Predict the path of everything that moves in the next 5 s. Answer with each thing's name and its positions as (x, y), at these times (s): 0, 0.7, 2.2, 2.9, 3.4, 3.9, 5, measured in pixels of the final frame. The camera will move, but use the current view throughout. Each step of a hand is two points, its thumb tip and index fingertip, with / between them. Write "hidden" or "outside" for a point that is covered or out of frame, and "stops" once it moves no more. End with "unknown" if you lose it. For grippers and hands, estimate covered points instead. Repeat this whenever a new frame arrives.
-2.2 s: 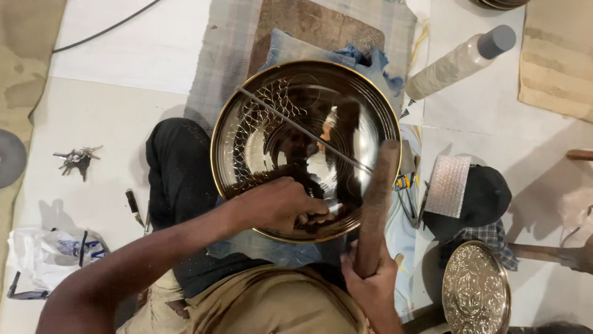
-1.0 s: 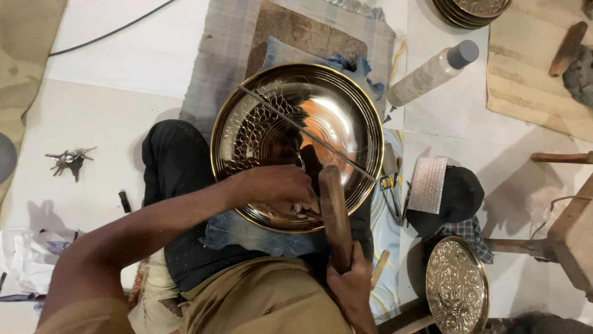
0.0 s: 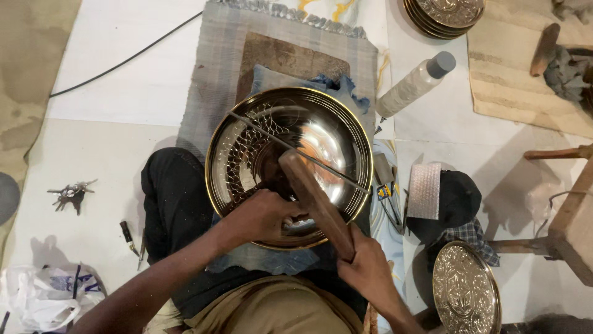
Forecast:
wooden mallet stick: (318, 206) (326, 220) (300, 203) (265, 190) (260, 182) (253, 174) (343, 224)
small metal engraving chisel: (296, 219) (294, 215) (275, 220) (263, 220) (265, 216) (270, 216) (305, 211)
left hand: (296, 232)/(310, 210) (265, 219)/(297, 210) (266, 233)/(278, 204) (265, 231)/(261, 209) (261, 222)/(264, 211) (262, 228)/(266, 203) (274, 219)/(305, 204)
right hand: (341, 252)/(345, 231) (319, 263)/(331, 253) (350, 240)/(348, 212) (337, 217)/(326, 180) (331, 211)/(325, 184) (323, 216)/(316, 186) (319, 277)/(334, 266)

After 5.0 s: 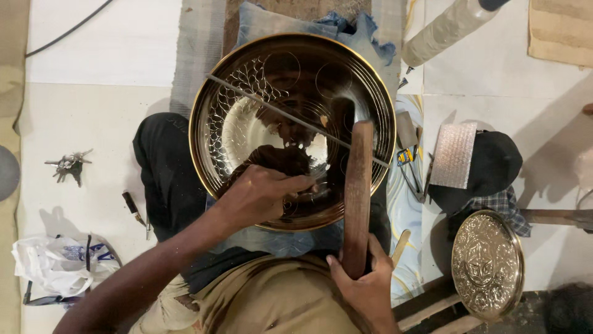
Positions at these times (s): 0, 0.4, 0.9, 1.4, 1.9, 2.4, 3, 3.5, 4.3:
wooden mallet stick: (358, 199) (365, 199) (338, 209) (378, 215) (305, 175) (280, 161) (286, 175) (325, 165) (368, 202)
small metal engraving chisel: (313, 186) (314, 202) (309, 217) (309, 206) (291, 199) (271, 191) (291, 193) (306, 194) (315, 203)
left hand: (278, 195)/(313, 178) (289, 195)/(326, 194) (289, 206)/(316, 217) (278, 195)/(312, 200) (270, 204)/(287, 177) (265, 195)/(275, 179) (276, 202)/(292, 183) (275, 205)/(303, 184) (285, 196)/(321, 194)
right hand: (330, 257)/(346, 246) (332, 248)/(349, 235) (322, 258)/(337, 245) (325, 253)/(342, 239) (348, 236)/(352, 204) (344, 220)/(340, 190) (342, 225)/(342, 193) (339, 232)/(346, 207) (319, 257)/(335, 239)

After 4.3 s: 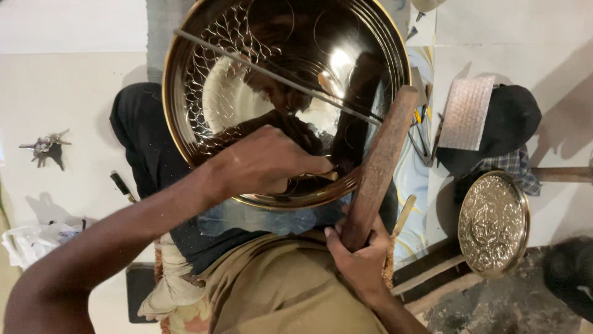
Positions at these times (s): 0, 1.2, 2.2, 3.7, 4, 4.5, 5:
wooden mallet stick: (381, 169) (356, 155) (271, 137) (357, 129) (276, 147) (245, 133) (332, 142)
small metal engraving chisel: (324, 174) (312, 173) hidden (297, 165) (275, 165) (237, 165) (286, 159)
left hand: (290, 168)/(331, 165) (274, 160)/(309, 159) (262, 181)/(271, 152) (261, 165)/(291, 154) (255, 179)/(268, 160) (238, 164)/(235, 141) (256, 171)/(282, 147)
right hand: (329, 230)/(346, 211) (341, 226)/(354, 212) (359, 208)/(353, 169) (340, 203)/(351, 179) (356, 200)/(354, 165) (332, 189)/(329, 162) (316, 221)/(331, 203)

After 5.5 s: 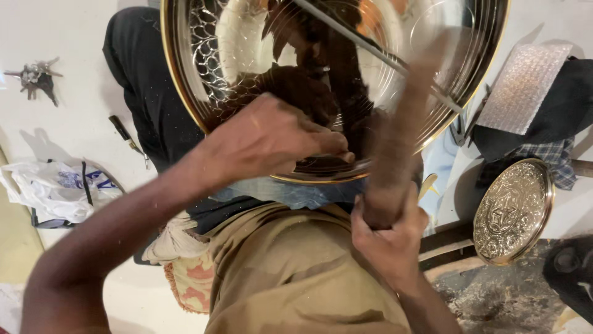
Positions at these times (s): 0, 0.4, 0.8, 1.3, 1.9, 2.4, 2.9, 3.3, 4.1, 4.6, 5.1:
wooden mallet stick: (404, 132) (418, 136) (315, 91) (251, 85) (309, 110) (458, 142) (440, 163) (413, 119) (391, 111) (310, 113) (257, 108)
small metal engraving chisel: (339, 156) (311, 127) (287, 133) (289, 146) (314, 150) (332, 153) (288, 104) (295, 123) (323, 132) (299, 141) (276, 150)
left hand: (304, 142)/(341, 144) (303, 116)/(332, 101) (275, 137)/(288, 121) (275, 142)/(287, 129) (288, 149)/(315, 136) (282, 138)/(322, 145) (274, 90)/(305, 81) (278, 137)/(303, 94) (282, 137)/(319, 119) (277, 150)/(295, 123) (272, 151)/(274, 121)
right hand: (359, 197)/(384, 182) (353, 208)/(372, 193) (357, 179)/(374, 144) (384, 175)/(387, 130) (381, 189)/(391, 151) (362, 200)/(381, 188) (355, 209)/(374, 199) (356, 193)/(374, 178) (383, 188)/(400, 158) (399, 181)/(403, 140) (382, 153)/(377, 95)

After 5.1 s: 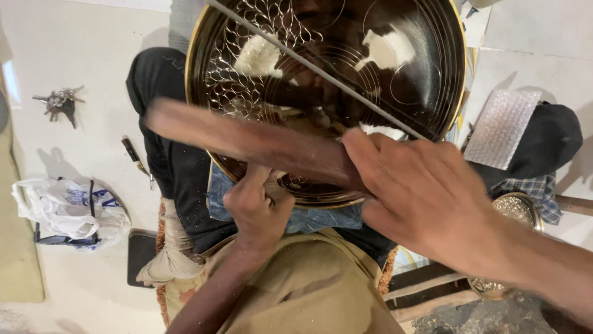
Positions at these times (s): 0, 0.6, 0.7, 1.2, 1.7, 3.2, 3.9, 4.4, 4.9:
wooden mallet stick: (259, 146) (243, 111) (278, 151) (312, 149) (396, 173) (269, 121) (247, 120) (263, 124) (249, 126)
small metal engraving chisel: (275, 178) (279, 168) (278, 179) (301, 180) (323, 181) (280, 166) (275, 167) (263, 163) (278, 171)
left hand: (271, 179)/(274, 153) (269, 179)/(275, 156) (282, 187)/(285, 166) (290, 184)/(303, 165) (294, 181)/(330, 171) (272, 176)/(278, 154) (276, 184)/(267, 149) (268, 177)/(264, 154) (283, 185)/(276, 162)
right hand: (364, 186)/(357, 139) (367, 195)/(361, 150) (373, 199)/(369, 160) (375, 210)/(383, 179) (351, 220)/(369, 202) (361, 192)/(359, 150) (355, 190)/(352, 143) (362, 191)/(357, 149) (360, 187)/(362, 154)

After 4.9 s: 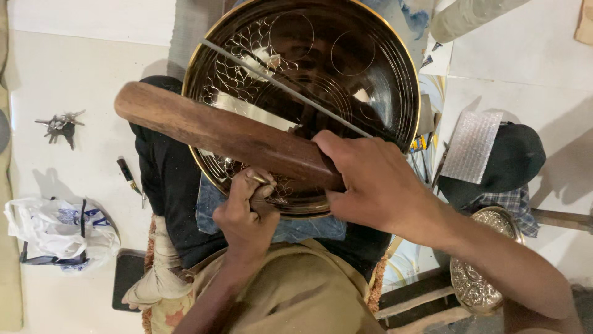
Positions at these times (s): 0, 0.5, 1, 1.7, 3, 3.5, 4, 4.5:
wooden mallet stick: (232, 137) (233, 152) (266, 136) (314, 177) (260, 121) (218, 161) (329, 126) (357, 206)
small metal engraving chisel: (261, 182) (264, 189) (273, 180) (289, 195) (259, 181) (259, 198) (257, 181) (313, 206)
left hand: (266, 196)/(259, 173) (259, 194)/(261, 164) (262, 197)/(270, 167) (274, 198)/(299, 187) (253, 194)/(256, 172) (267, 199)/(259, 186) (266, 182)/(259, 156) (293, 197)/(318, 194)
right hand: (335, 194)/(336, 162) (328, 192)/(318, 142) (354, 205)/(350, 170) (351, 234)/(363, 211) (320, 202)/(325, 171) (312, 194)/(298, 148) (317, 216)/(332, 199) (328, 252)/(344, 247)

